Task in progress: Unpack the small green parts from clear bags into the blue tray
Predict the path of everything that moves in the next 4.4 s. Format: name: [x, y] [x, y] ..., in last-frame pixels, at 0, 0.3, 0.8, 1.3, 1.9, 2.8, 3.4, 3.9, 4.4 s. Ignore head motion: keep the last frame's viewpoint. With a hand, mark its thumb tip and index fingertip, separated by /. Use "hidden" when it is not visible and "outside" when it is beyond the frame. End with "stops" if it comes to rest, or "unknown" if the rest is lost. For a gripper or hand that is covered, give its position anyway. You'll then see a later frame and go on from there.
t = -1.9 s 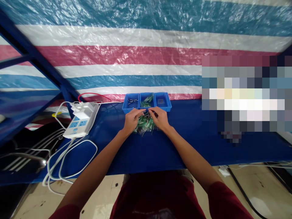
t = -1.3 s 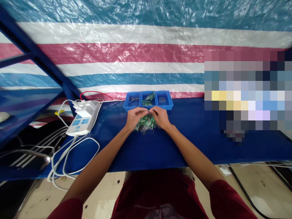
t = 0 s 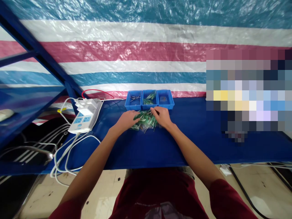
left hand: [139, 118]/[140, 115] [137, 117]/[137, 117] [148, 105]/[146, 104] [148, 108]/[143, 103] [149, 110]/[146, 113] [148, 108]/[146, 107] [149, 110]/[147, 112] [144, 105]/[147, 109] [147, 108]/[144, 105]
right hand: [151, 109]/[153, 116] [151, 108]/[153, 116] [150, 108]/[152, 112] [155, 107]/[149, 103] [150, 109]/[150, 104] [153, 108]/[150, 105] [151, 109]/[150, 106] [152, 109]/[149, 109] [153, 109]/[148, 108]

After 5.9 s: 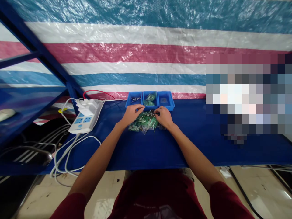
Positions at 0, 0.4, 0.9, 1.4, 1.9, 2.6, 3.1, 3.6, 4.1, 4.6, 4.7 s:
small dark component with wire leads: hidden hidden [148, 112] [148, 109] [150, 111] [138, 100] hidden hidden hidden hidden hidden
left hand: [145, 109]/[146, 109] [144, 110]/[146, 109] [146, 112]/[146, 114] [146, 108]/[146, 109] [148, 112]/[149, 112] [139, 101]/[140, 102] [142, 118]/[140, 119] [140, 118]/[140, 119] [142, 111]/[143, 113] [146, 109]/[146, 111] [146, 109]/[146, 111]
right hand: [156, 114]/[154, 114] [155, 111]/[154, 113] [150, 111]/[150, 113] [150, 110]/[151, 115] [153, 108]/[151, 112] [153, 108]/[153, 112] [153, 108]/[152, 113] [153, 109]/[152, 114] [153, 108]/[151, 110] [150, 110]/[150, 113] [150, 110]/[150, 113]

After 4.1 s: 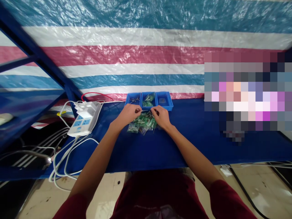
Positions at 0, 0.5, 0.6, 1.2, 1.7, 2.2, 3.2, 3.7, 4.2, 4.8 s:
left hand: [140, 112]/[142, 115] [145, 110]/[145, 112] [144, 110]/[145, 112] [147, 110]/[147, 110] [147, 111]/[146, 111] [145, 110]/[145, 113] [144, 110]/[145, 111] [146, 111]/[144, 107] [143, 107]/[146, 112] [143, 107]/[144, 108]
right hand: [151, 109]/[150, 111] [149, 111]/[149, 114] [149, 111]/[149, 114] [148, 111]/[148, 115] [149, 111]/[148, 112] [150, 110]/[149, 115] [152, 108]/[151, 110] [149, 110]/[151, 117] [151, 110]/[149, 112] [150, 112]/[147, 111]

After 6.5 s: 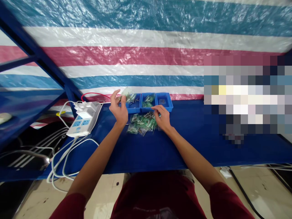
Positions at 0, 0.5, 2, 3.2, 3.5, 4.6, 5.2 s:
clear bag with green part: [129, 97] [147, 101] [148, 102] [148, 102] [148, 102] hidden hidden
clear bag with green part: hidden hidden hidden hidden [142, 120] [148, 109] [148, 113]
left hand: [124, 96]/[120, 92] [143, 96]/[143, 92] [146, 112]/[147, 112] [138, 103]/[138, 101] [146, 127]/[145, 117] [148, 111]/[145, 109] [146, 111]/[146, 111]
right hand: [156, 110]/[150, 110] [156, 111]/[149, 111] [150, 111]/[149, 114] [153, 110]/[151, 113] [152, 112]/[151, 114] [151, 110]/[152, 115] [151, 112]/[148, 111]

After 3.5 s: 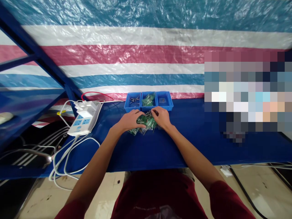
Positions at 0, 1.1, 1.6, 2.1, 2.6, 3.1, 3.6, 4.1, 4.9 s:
clear bag with green part: [142, 119] [147, 108] [148, 111] [148, 112] [151, 99] stops
clear bag with green part: [134, 131] [134, 131] [134, 131] [134, 131] [134, 131] [134, 131] [135, 131] [147, 108] [147, 110]
left hand: [146, 126]/[144, 116] [148, 110]/[145, 108] [146, 110]/[146, 110] [146, 110]/[146, 112] [150, 99]/[150, 102] [149, 106]/[150, 103] [134, 134]/[136, 132] [147, 106]/[147, 106] [146, 108]/[145, 105]
right hand: [152, 110]/[150, 113] [150, 109]/[152, 114] [151, 111]/[148, 110] [152, 109]/[150, 107] [156, 107]/[152, 107] [155, 108]/[151, 108] [154, 109]/[150, 109] [151, 108]/[150, 110] [154, 110]/[146, 107]

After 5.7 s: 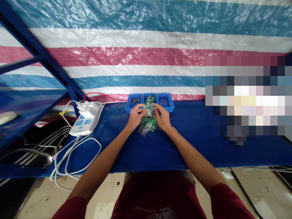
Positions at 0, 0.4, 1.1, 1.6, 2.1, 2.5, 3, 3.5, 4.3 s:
clear bag with green part: [149, 110] [150, 112] [149, 111] [150, 100] stops
left hand: [149, 110]/[146, 108] [148, 110]/[148, 111] [147, 109]/[147, 112] [147, 97]/[149, 97] [147, 104]/[148, 105] [145, 113]/[147, 114] [149, 119]/[149, 119] [147, 114]/[148, 112] [146, 112]/[146, 113]
right hand: [155, 111]/[150, 105] [152, 111]/[151, 111] [152, 111]/[151, 112] [160, 107]/[157, 105] [156, 114]/[153, 114] [149, 118]/[153, 116] [154, 116]/[153, 117] [151, 111]/[151, 116] [151, 111]/[150, 114]

